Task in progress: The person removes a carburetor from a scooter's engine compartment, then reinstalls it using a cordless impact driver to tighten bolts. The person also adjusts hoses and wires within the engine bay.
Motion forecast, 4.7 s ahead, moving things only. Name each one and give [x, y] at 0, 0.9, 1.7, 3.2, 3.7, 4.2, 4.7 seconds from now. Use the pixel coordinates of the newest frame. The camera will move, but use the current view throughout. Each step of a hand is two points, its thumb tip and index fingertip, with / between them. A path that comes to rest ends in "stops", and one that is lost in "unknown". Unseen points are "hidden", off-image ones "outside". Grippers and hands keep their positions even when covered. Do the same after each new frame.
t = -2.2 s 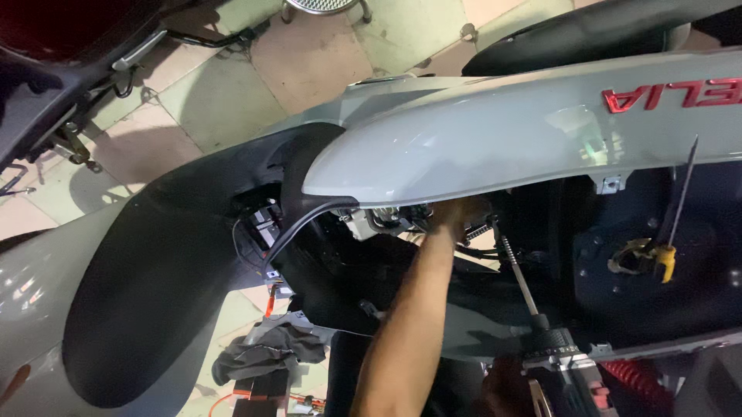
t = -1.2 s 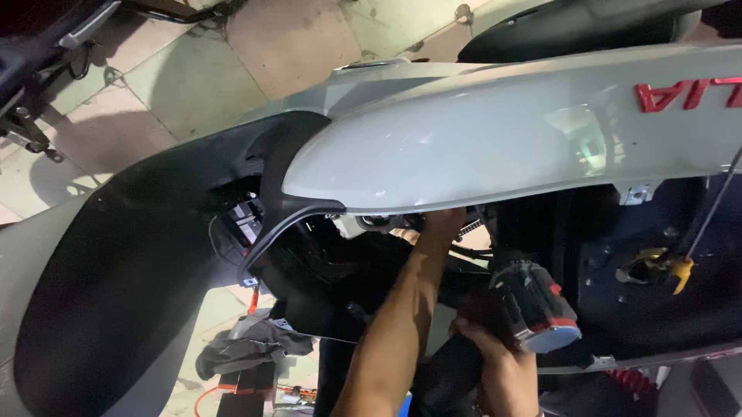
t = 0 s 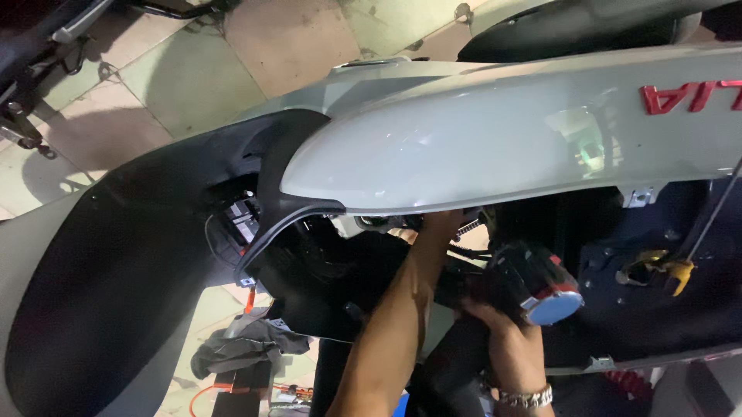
cordless impact driver with long bit: [527, 287] [525, 244] [529, 251] [525, 249] [531, 243] [530, 252] [528, 252]
left hand: [455, 177]/[450, 176] [452, 178]/[440, 161] [436, 164]/[435, 155] [456, 178]/[441, 156] [452, 181]/[442, 156] [452, 179]/[445, 156] [448, 175]/[444, 154]
right hand: [479, 311]/[473, 292] [476, 276]/[478, 260] [481, 279]/[478, 267] [471, 272]/[478, 256] [480, 274]/[477, 264] [475, 274]/[472, 264] [475, 275]/[472, 261]

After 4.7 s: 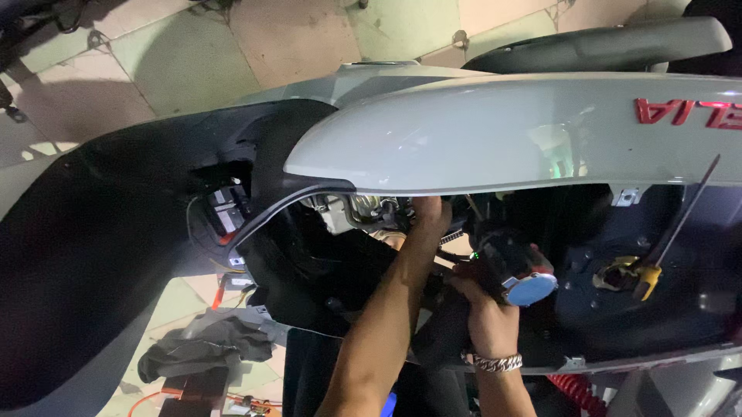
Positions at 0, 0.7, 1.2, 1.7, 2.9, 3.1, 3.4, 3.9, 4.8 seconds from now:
cordless impact driver with long bit: [511, 271] [510, 274] [518, 287] outside outside outside outside outside hidden
brass and silver carburetor: [372, 208] [372, 208] [372, 208] [372, 208] [372, 208] [372, 208] [372, 208] [372, 208] [361, 179]
left hand: [440, 197]/[438, 177] [427, 175]/[439, 172] [445, 170]/[450, 169] [413, 191]/[419, 194] outside outside outside outside [367, 183]/[321, 159]
right hand: [463, 285]/[462, 271] [462, 284]/[465, 269] [462, 297]/[466, 281] outside outside unknown

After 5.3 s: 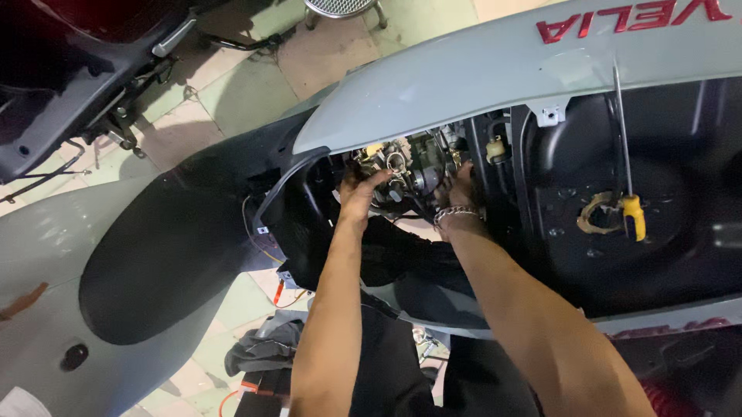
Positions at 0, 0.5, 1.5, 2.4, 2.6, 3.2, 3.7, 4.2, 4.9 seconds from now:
brass and silver carburetor: [387, 162] [422, 155] [370, 169] [371, 166] [371, 163] [368, 161] [371, 154] [364, 170] [382, 172]
left hand: [390, 172]/[370, 156] [442, 180]/[402, 138] [384, 179]/[364, 165] [383, 175]/[367, 162] [384, 175]/[365, 159] [381, 174]/[364, 161] [392, 159]/[364, 150] [377, 183]/[352, 174] [401, 177]/[361, 161]
right hand: [467, 165]/[446, 176] [473, 169]/[454, 158] [485, 299]/[496, 276] [494, 289]/[507, 279] [489, 299]/[494, 280] [440, 286]/[450, 273] [414, 311]/[419, 277] [504, 311]/[512, 299] [422, 273]/[432, 249]

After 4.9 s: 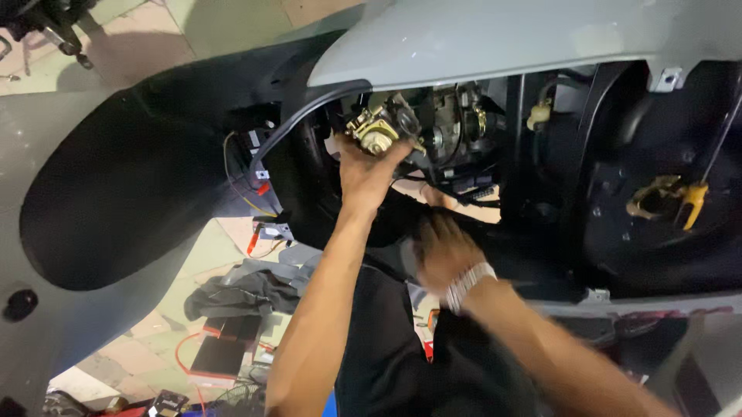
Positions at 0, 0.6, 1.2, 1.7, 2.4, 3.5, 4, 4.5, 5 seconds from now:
brass and silver carburetor: [384, 127] [388, 123] [381, 130] [377, 134] [356, 133] [350, 130] [352, 138] [399, 159] [446, 177]
black throttle cable with metal end: [444, 189] [461, 138] [457, 146] [444, 152] [431, 183] [422, 164] [519, 219] [524, 189] [563, 214]
left hand: [407, 135]/[359, 113] [407, 124]/[376, 118] [395, 132]/[371, 124] [391, 144]/[372, 132] [380, 146]/[354, 123] [364, 144]/[349, 133] [371, 158]/[339, 130] [425, 194]/[387, 130] [453, 215]/[439, 139]
right hand: [416, 243]/[426, 218] [444, 152]/[455, 146] [451, 151]/[465, 141] [436, 133]/[474, 98] [420, 208]/[432, 217] [425, 185]/[419, 169] [460, 214]/[465, 173] [499, 177]/[485, 158] [538, 205]/[509, 188]

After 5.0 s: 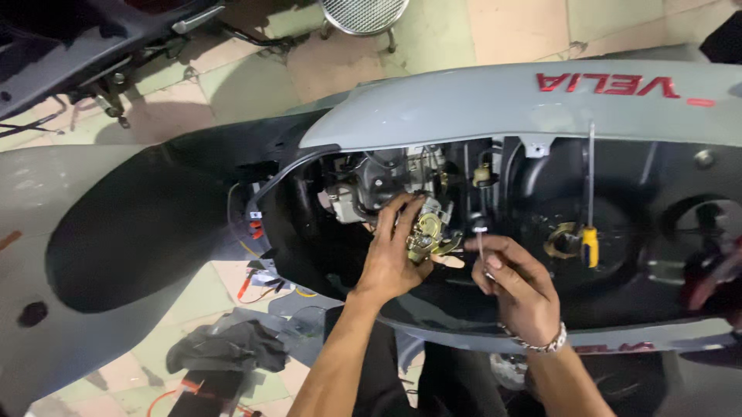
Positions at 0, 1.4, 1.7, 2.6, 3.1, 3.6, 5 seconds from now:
brass and silver carburetor: [424, 229] [435, 235] [437, 238] [451, 251] [453, 253] [452, 249] [409, 226]
black throttle cable with metal end: [481, 247] [489, 246] [475, 246] hidden hidden hidden [443, 216]
left hand: [429, 263]/[420, 198] [434, 269]/[424, 203] [438, 273]/[426, 202] [418, 271]/[447, 216] [419, 266]/[453, 217] [419, 256]/[456, 215] [411, 253]/[399, 192]
right hand: [492, 257]/[472, 243] [495, 253]/[485, 240] [486, 245]/[475, 255] [477, 238]/[466, 230] [477, 238]/[464, 230] [489, 251]/[462, 233] [443, 213]/[435, 202]

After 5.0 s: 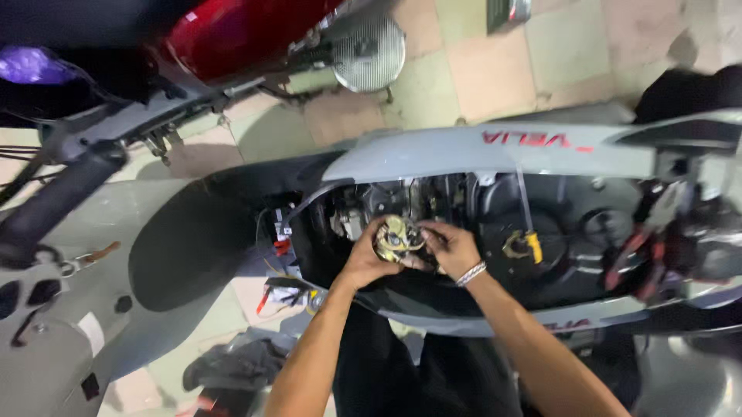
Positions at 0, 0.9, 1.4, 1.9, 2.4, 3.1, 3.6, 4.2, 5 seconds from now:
brass and silver carburetor: [398, 240] [385, 230] [385, 231] [382, 228] [380, 228] [381, 223] [389, 227] [388, 229] [395, 232]
left hand: [399, 262]/[389, 213] [391, 257]/[381, 213] [391, 255]/[379, 214] [389, 253]/[375, 211] [389, 250]/[375, 212] [389, 244]/[378, 214] [394, 239]/[383, 216] [390, 241]/[388, 221] [391, 213]/[393, 227]
right hand: [424, 230]/[418, 221] [422, 234]/[417, 226] [419, 236]/[419, 227] [417, 237]/[416, 228] [416, 229]/[413, 230] [415, 234]/[418, 235] [419, 229]/[420, 234] [416, 233]/[421, 236] [425, 221]/[427, 232]

